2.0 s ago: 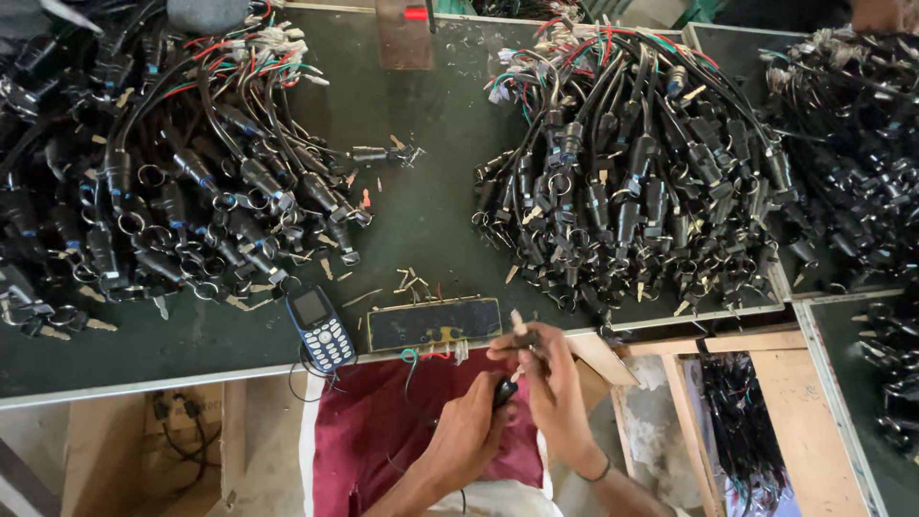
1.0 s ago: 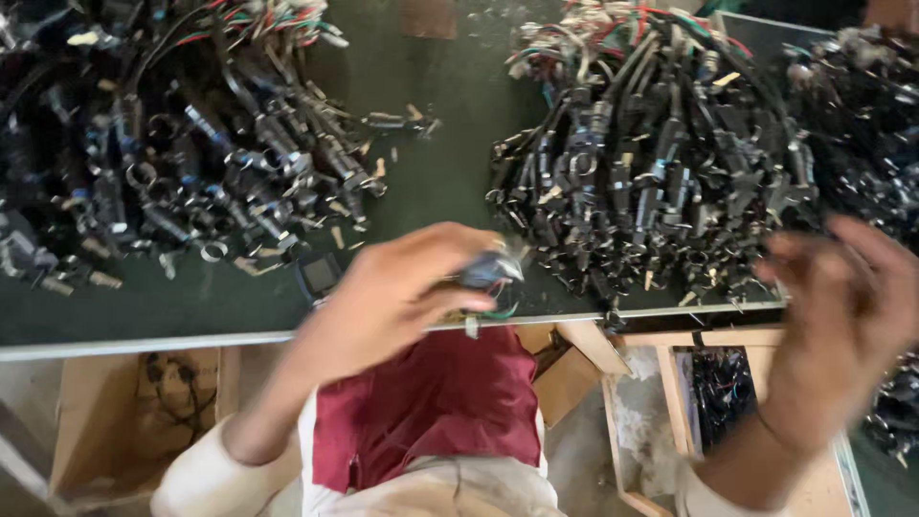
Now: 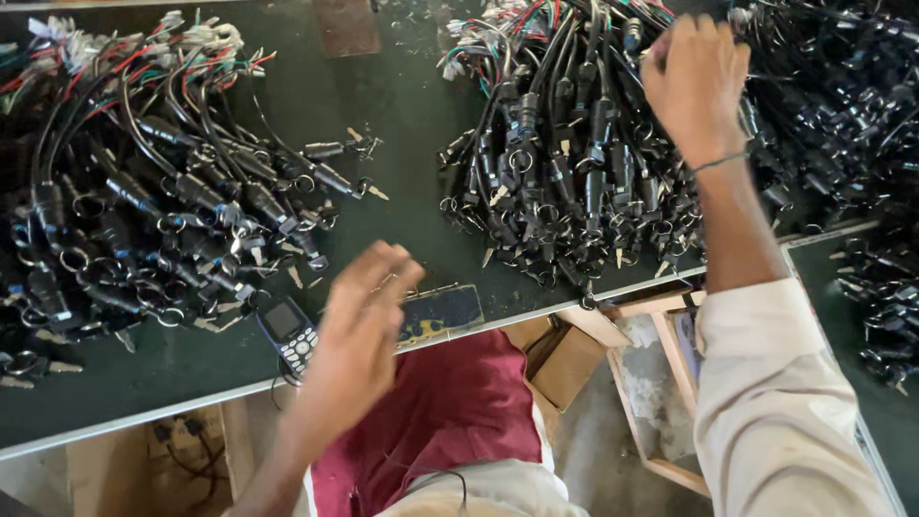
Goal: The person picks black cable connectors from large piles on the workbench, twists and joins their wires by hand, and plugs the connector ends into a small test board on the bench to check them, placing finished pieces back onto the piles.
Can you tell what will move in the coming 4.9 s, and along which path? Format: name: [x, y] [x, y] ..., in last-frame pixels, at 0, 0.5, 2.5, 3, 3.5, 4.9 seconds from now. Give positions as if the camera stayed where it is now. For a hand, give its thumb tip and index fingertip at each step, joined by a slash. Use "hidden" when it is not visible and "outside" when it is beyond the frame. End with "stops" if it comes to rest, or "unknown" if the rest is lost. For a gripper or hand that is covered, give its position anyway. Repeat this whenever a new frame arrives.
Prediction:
black ignition switch with cable: hidden hidden hidden [464, 405] [440, 388] [440, 403]
left hand: [385, 314]/[409, 272] [457, 380]/[474, 361] [442, 302]/[451, 299] [446, 366]/[466, 371] [428, 368]/[437, 349] [444, 382]/[446, 386]
right hand: [664, 72]/[671, 64] [640, 41]/[648, 46] [420, 262]/[416, 264] [507, 341]/[492, 326] [481, 347]/[476, 365] [445, 358]/[444, 365]

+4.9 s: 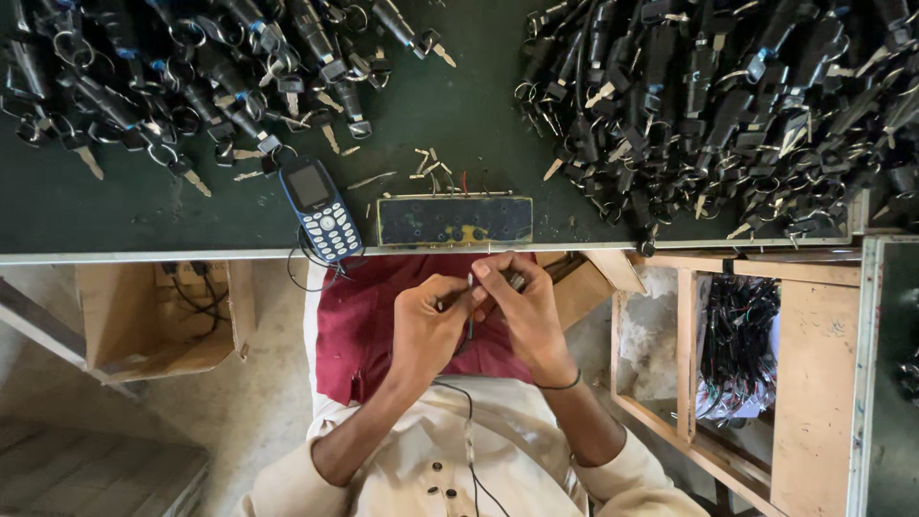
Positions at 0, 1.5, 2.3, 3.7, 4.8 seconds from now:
left hand: [476, 292]/[476, 296] [478, 295]/[481, 299] [473, 264]/[462, 277] [468, 263]/[461, 263] [451, 271]/[447, 274]
right hand: [484, 269]/[480, 276] [521, 291]/[506, 269] [503, 271]/[496, 279] [499, 267]/[486, 273] [476, 259]/[468, 256]

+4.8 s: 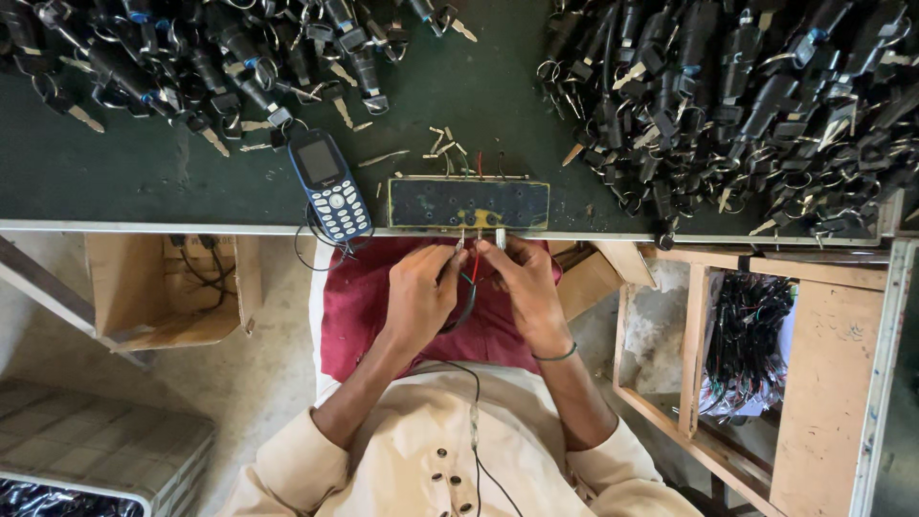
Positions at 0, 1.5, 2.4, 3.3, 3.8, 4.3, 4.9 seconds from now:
black ignition switch with cable: [468, 299] [454, 303] [539, 281] [535, 282] [544, 278] [537, 275] [565, 305]
black-headed key: hidden hidden [591, 251] [802, 218] [609, 233] [592, 242] [601, 253]
left hand: [461, 256]/[457, 259] [480, 259]/[496, 274] [457, 243]/[435, 260] [539, 303]/[544, 275] [552, 302]/[549, 270] [546, 296]/[536, 268] [571, 333]/[568, 297]
right hand: [487, 245]/[479, 241] [527, 265]/[516, 257] [565, 292]/[560, 274] [748, 237]/[747, 218] [590, 245]/[585, 214] [580, 250]/[566, 234] [591, 256]/[588, 210]

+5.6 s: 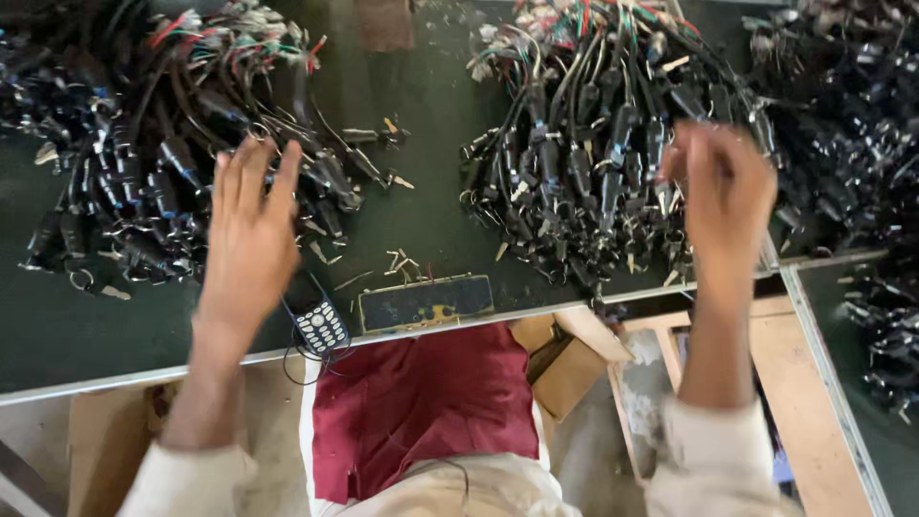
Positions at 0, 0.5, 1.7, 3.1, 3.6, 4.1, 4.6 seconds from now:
black ignition switch with cable: [461, 289] [401, 211] stops
black ignition switch with cable: hidden hidden [462, 320] [473, 385] [440, 337] [460, 362] [460, 371]
left hand: [279, 214]/[298, 157] [439, 370]/[451, 344] [458, 328]/[474, 339] [465, 370]/[491, 388] [439, 346]/[447, 344] [464, 368]/[461, 372] [471, 373]/[473, 365]
right hand: [694, 142]/[677, 141] [622, 124]/[650, 121] [487, 307]/[475, 314] [493, 349]/[492, 339] [506, 338]/[498, 332] [482, 338]/[487, 347] [491, 344]/[496, 350]

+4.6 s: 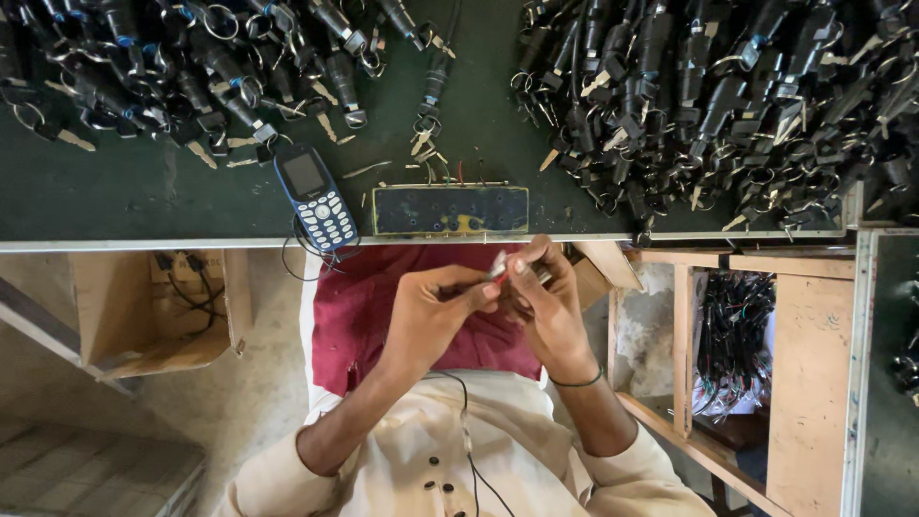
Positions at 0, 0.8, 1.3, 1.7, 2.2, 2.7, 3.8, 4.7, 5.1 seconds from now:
black ignition switch with cable: [477, 286] [469, 291] [464, 295] [462, 298] [455, 305] [447, 305] [462, 297] stops
black-headed key: [543, 276] [529, 284] [525, 283] [523, 295] [525, 297] [515, 297] hidden hidden hidden
left hand: [489, 289]/[492, 281] [487, 294]/[491, 293] [481, 299]/[486, 301] [481, 297]/[484, 298] [483, 300]/[483, 299] [477, 298]/[482, 302] [476, 292]/[456, 292] [462, 269]/[462, 278] [461, 262]/[460, 271]
right hand: [517, 264]/[521, 270] [502, 275]/[502, 284] [489, 272]/[488, 282] [489, 283]/[489, 297] [489, 283]/[493, 290] [483, 288]/[494, 290] [498, 272]/[491, 276] [504, 267]/[494, 288] [484, 251]/[483, 278]

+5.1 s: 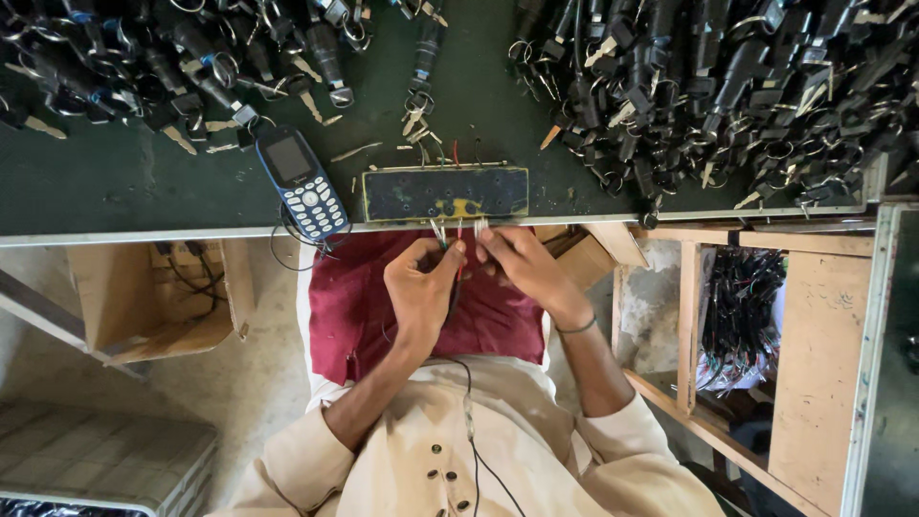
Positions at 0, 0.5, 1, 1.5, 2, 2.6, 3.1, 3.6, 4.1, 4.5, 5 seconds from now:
left hand: [459, 245]/[459, 254] [458, 246]/[458, 250] [457, 244]/[459, 248] [458, 243]/[459, 246] [435, 238]/[439, 240] [450, 242]/[441, 260] [447, 238]/[437, 257] [425, 243]/[418, 258] [427, 242]/[420, 256] [428, 246]/[421, 258] [423, 244]/[424, 274]
right hand: [483, 232]/[483, 261] [478, 232]/[473, 259] [482, 226]/[471, 254] [485, 234]/[476, 252] [468, 242]/[463, 253] [468, 240]/[462, 248] [466, 239]/[460, 243] [445, 238]/[445, 237] stops

